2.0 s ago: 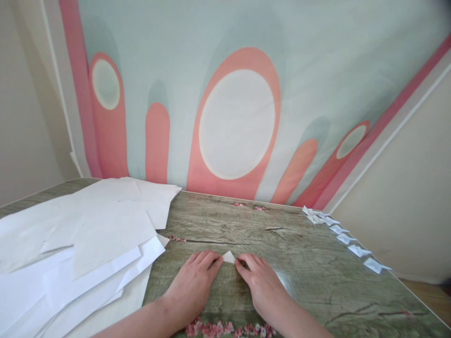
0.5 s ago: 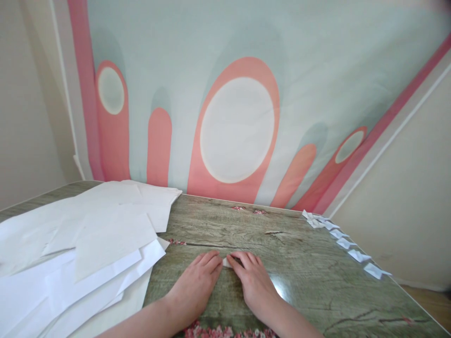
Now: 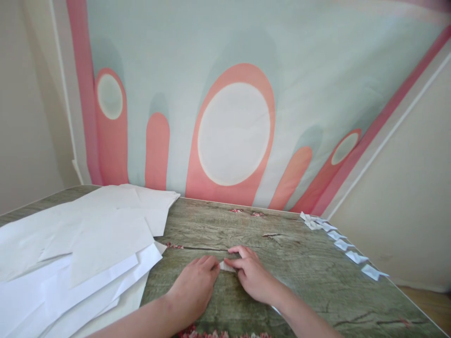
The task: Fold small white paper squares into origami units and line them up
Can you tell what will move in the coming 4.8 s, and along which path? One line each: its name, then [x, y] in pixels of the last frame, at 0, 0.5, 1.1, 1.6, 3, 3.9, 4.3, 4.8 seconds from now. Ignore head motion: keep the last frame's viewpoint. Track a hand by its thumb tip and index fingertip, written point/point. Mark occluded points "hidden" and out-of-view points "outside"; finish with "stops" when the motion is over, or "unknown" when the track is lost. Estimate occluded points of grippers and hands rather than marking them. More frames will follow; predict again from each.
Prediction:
left hand: [211, 281]/[221, 276] [220, 269]/[219, 265] [219, 272]/[219, 272] [218, 275]/[221, 276] [219, 266]/[221, 270] [221, 271]/[223, 274] stops
right hand: [242, 271]/[223, 265] [231, 271]/[224, 266] [232, 274]/[226, 258] [232, 278]/[226, 255] [230, 271]/[229, 272] [231, 272]/[229, 272] [230, 270]/[224, 270] [230, 270]/[224, 273]

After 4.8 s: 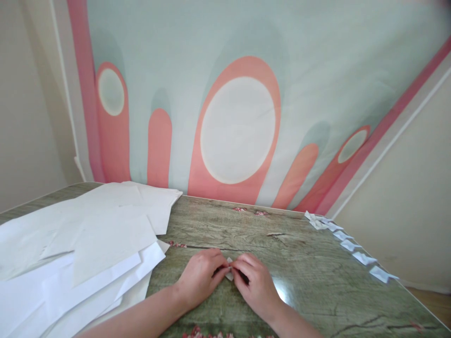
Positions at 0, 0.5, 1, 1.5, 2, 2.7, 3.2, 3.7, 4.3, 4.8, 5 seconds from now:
small white origami boat: [230, 269] [230, 269] [231, 268] [230, 267] [231, 264] stops
left hand: [228, 269]/[228, 274] [227, 267]/[228, 273] [221, 269]/[223, 270] [219, 268]/[221, 272] [217, 264]/[219, 268] [214, 257]/[215, 263] [219, 260]/[220, 263] [218, 258]/[224, 260] [220, 260]/[224, 261] [218, 258]/[223, 261] [218, 258]/[224, 256]
right hand: [235, 270]/[229, 272] [235, 271]/[229, 272] [238, 268]/[232, 269] [241, 267]/[234, 269] [245, 259]/[240, 262] [248, 258]/[245, 261] [246, 260]/[242, 262] stops

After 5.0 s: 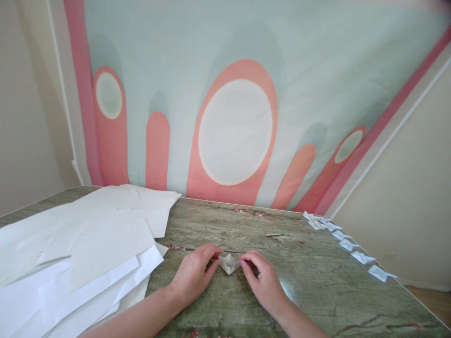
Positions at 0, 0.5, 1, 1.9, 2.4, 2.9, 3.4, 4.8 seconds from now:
small white origami boat: [229, 264] [229, 263] [257, 239] [322, 231] [317, 225] [319, 228] [323, 233] [323, 233]
left hand: [217, 260]/[223, 258] [218, 261]/[222, 258] [216, 258]/[220, 251] [214, 258]/[220, 253] [215, 258]/[221, 254] [215, 258]/[220, 255] [214, 260]/[221, 260] [119, 232]/[114, 232]
right hand: [244, 262]/[239, 264] [244, 263]/[238, 263] [268, 243]/[264, 242] [332, 234]/[336, 232] [318, 231]/[315, 225] [310, 232]/[304, 226] [252, 254]/[242, 250] [240, 291]/[225, 282]

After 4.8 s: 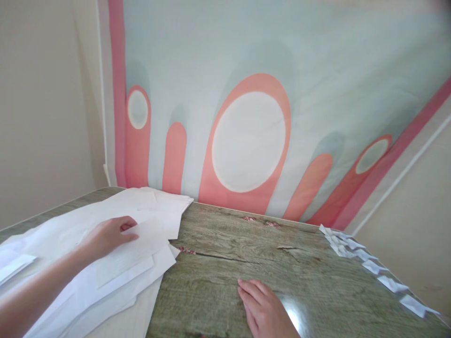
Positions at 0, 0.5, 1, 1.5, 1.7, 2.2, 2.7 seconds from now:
white paper sheet with handwriting: [130, 249] [158, 255] [233, 281] [239, 274] [240, 277] [242, 281] [243, 281]
left hand: [139, 230]/[134, 229] [168, 232]/[165, 229] [232, 295]/[234, 298] [225, 293]/[233, 297] [229, 289]/[229, 305] [225, 273]/[230, 272] [238, 322]/[253, 294]
right hand: [248, 302]/[233, 290] [248, 301]/[234, 293] [261, 299]/[249, 285] [265, 291]/[256, 293] [263, 289]/[261, 297] [265, 276]/[269, 292] [263, 276]/[262, 288]

